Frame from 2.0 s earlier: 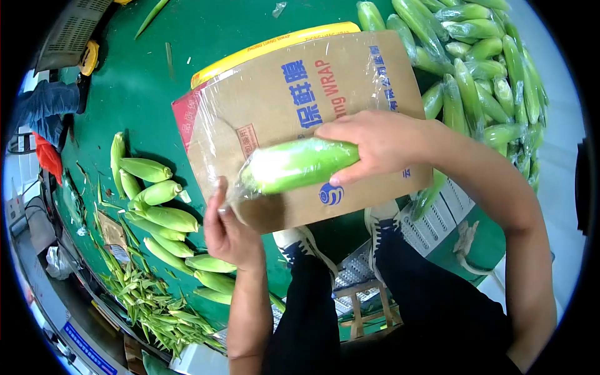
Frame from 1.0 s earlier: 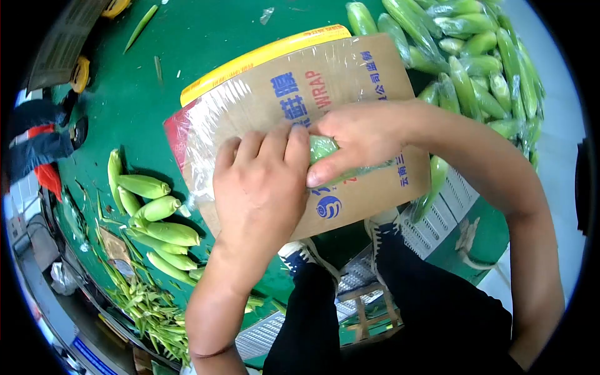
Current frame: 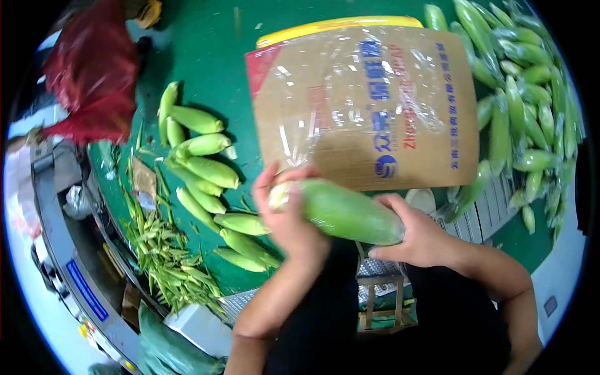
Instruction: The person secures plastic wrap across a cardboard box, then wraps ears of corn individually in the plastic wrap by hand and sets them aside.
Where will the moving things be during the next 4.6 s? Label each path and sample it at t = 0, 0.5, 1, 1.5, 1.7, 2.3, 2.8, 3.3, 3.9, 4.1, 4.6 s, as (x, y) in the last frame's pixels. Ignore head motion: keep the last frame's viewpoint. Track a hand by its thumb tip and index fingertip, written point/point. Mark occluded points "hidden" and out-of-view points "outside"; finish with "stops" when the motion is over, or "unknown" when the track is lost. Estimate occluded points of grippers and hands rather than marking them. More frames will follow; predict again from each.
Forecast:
ear of corn in green husk: (212, 172) (212, 171) (387, 74) (357, 82) (348, 81) (363, 174) (358, 74) (396, 196) (337, 246) (299, 215) hidden
left hand: (305, 183)/(286, 160) (220, 159)/(219, 167) (345, 101)/(346, 52) (337, 130)/(321, 79) (305, 134)/(297, 107) (363, 187)/(355, 157) (347, 81)/(359, 34) (367, 219)/(374, 184) (311, 260)/(328, 225) (260, 211)/(258, 175) (242, 214)/(246, 221)
right hand: (370, 254)/(373, 202) (538, 117)/(531, 109) (446, 97)/(448, 107) (381, 107)/(372, 55) (381, 103)/(369, 54) (388, 188)/(370, 136) (374, 95)/(365, 52) (358, 125)/(332, 90) (378, 266)/(361, 221) (340, 264)/(331, 208) (548, 93)/(555, 98)

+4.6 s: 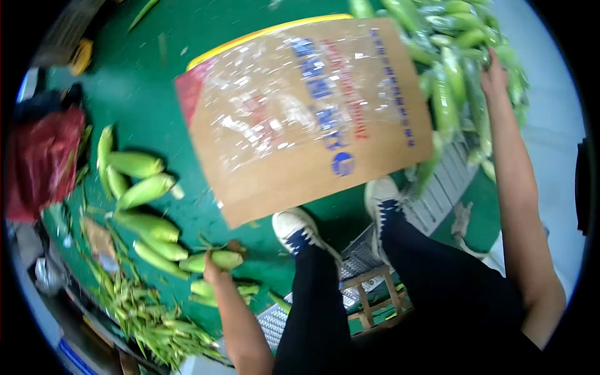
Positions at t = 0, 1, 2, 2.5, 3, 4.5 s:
ear of corn in green husk: (212, 262) (322, 66) (320, 90) (330, 108) (373, 225) hidden
ear of corn in green husk: (148, 225) (148, 225) (148, 225) (148, 225) (148, 225) (123, 197)
left hand: (205, 253)/(211, 259) (304, 99)/(302, 49) (263, 66)/(241, 47) (294, 122)/(307, 75) (337, 260)/(346, 221) (170, 202)/(135, 200)
right hand: (485, 52)/(492, 54) (321, 84)/(330, 46) (325, 73)/(326, 25) (344, 115)/(324, 87) (303, 118)/(271, 91) (362, 73)/(381, 75)

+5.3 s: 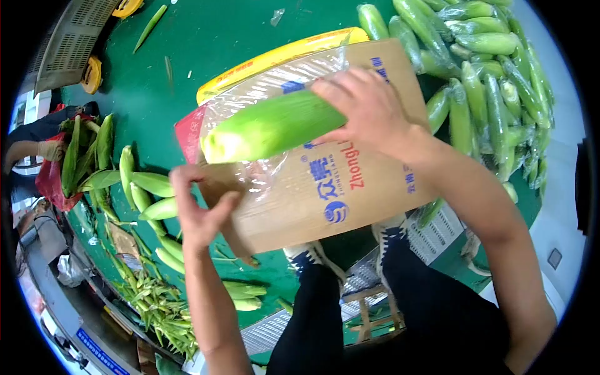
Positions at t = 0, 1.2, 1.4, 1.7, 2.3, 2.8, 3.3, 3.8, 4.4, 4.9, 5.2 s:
ear of corn in green husk: (279, 125) (301, 138) (328, 154) (348, 221) (293, 283) hidden hidden hidden hidden hidden hidden
ear of corn in green husk: (161, 209) (161, 209) (161, 209) (161, 209) (161, 209) (170, 210) (267, 112) (289, 133) (330, 216) (282, 95) (323, 145)
left hand: (244, 193)/(211, 163) (291, 149)/(285, 92) (297, 187)/(292, 138) (318, 256)/(314, 215) (237, 280)/(231, 265) (167, 204)/(176, 208) (241, 179)/(209, 144) (263, 175)/(234, 130) (282, 248)/(274, 223) (274, 120)/(271, 70) (291, 179)/(293, 136)
right hand: (318, 141)/(314, 86) (313, 151)/(302, 108) (302, 144)/(277, 105) (294, 154)/(259, 127) (349, 304)/(335, 263) (501, 75)/(501, 71) (380, 120)/(395, 129) (329, 142)/(320, 93) (363, 223)/(343, 176) (303, 126)/(294, 80) (287, 127)/(265, 98)

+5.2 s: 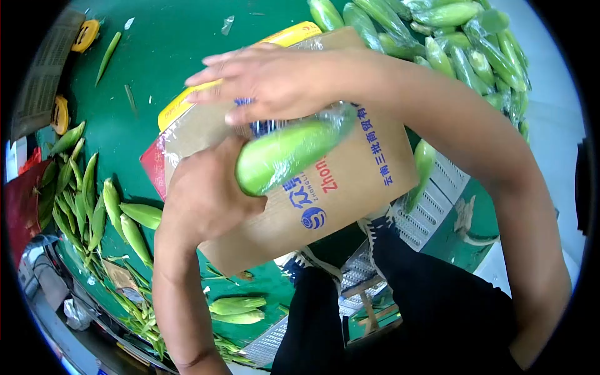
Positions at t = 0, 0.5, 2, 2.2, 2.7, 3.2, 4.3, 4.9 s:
ear of corn in green husk: (286, 153) (341, 306) hidden hidden hidden hidden hidden hidden
ear of corn in green husk: (142, 216) (142, 216) (273, 124) (259, 133) (240, 115) (277, 181) (347, 310) (290, 282)
left hand: (257, 196)/(251, 151) (319, 325)/(328, 290) (238, 174)/(223, 124) (235, 177)/(222, 123) (193, 189)/(188, 180) (249, 214)/(213, 192) (324, 322)/(340, 292) (310, 319)/(196, 281)
right hand: (244, 142)/(217, 116) (328, 267)/(290, 222) (354, 76)/(347, 84) (282, 125)/(281, 90) (283, 138)/(273, 82) (296, 186)/(283, 126) (263, 180)/(222, 151) (329, 299)/(300, 259)

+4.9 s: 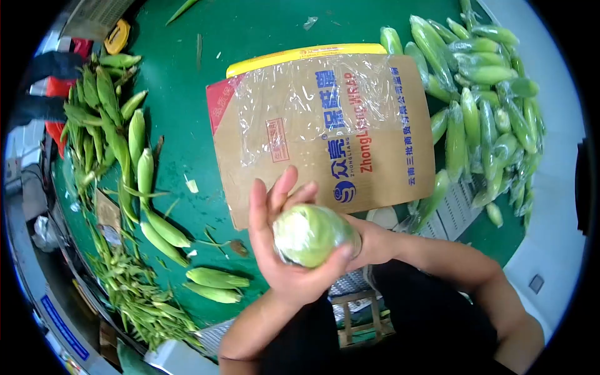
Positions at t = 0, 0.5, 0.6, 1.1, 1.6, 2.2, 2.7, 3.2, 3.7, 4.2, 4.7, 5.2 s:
ear of corn in green husk: (314, 236) (332, 258) (325, 236) (463, 129) hidden hidden hidden hidden hidden hidden hidden hidden
ear of corn in green husk: (217, 278) (217, 278) (217, 278) (201, 277) (347, 92) (317, 97) (337, 151) (322, 63) (351, 144) (347, 298) (295, 235) hidden
left hand: (349, 249)/(251, 180) (271, 250)/(319, 225) (254, 229)/(274, 207) (212, 262)/(204, 267) (309, 120)/(308, 80) (256, 139)/(251, 115) (269, 189)/(268, 181) (308, 47)/(293, 19) (338, 158)/(343, 126) (333, 307)/(348, 284) (288, 217)/(270, 185) (178, 193)/(167, 205)
right hand: (339, 271)/(322, 227) (362, 300)/(327, 264) (373, 286)/(345, 252) (448, 123)/(448, 121) (420, 98)/(411, 105) (355, 121)/(354, 75) (386, 172)/(372, 132) (334, 83)/(327, 41) (337, 116)/(321, 86) (333, 186)/(309, 142) (336, 285)/(318, 220) (498, 126)/(490, 118)

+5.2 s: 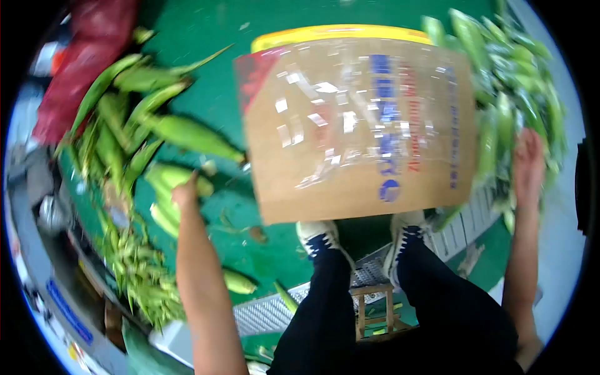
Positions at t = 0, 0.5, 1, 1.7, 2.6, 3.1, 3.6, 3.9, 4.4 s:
ear of corn in green husk: (182, 180) (266, 74) (394, 111) (375, 104) (373, 91) (389, 194) (351, 248) (362, 175) hidden
left hand: (193, 174)/(180, 186) (287, 168)/(267, 95) (368, 125)/(403, 82) (284, 141)/(284, 137) (373, 107)/(396, 56) (378, 222)/(388, 179) (325, 251)/(329, 209) (397, 244)/(362, 195) (199, 133)/(192, 144)
right hand: (534, 142)/(527, 131) (441, 130)/(451, 132) (415, 130)/(432, 92) (418, 139)/(422, 89) (397, 111)/(384, 60) (374, 126)/(349, 82) (398, 283)/(390, 245) (402, 269)/(391, 199) (506, 122)/(502, 108)

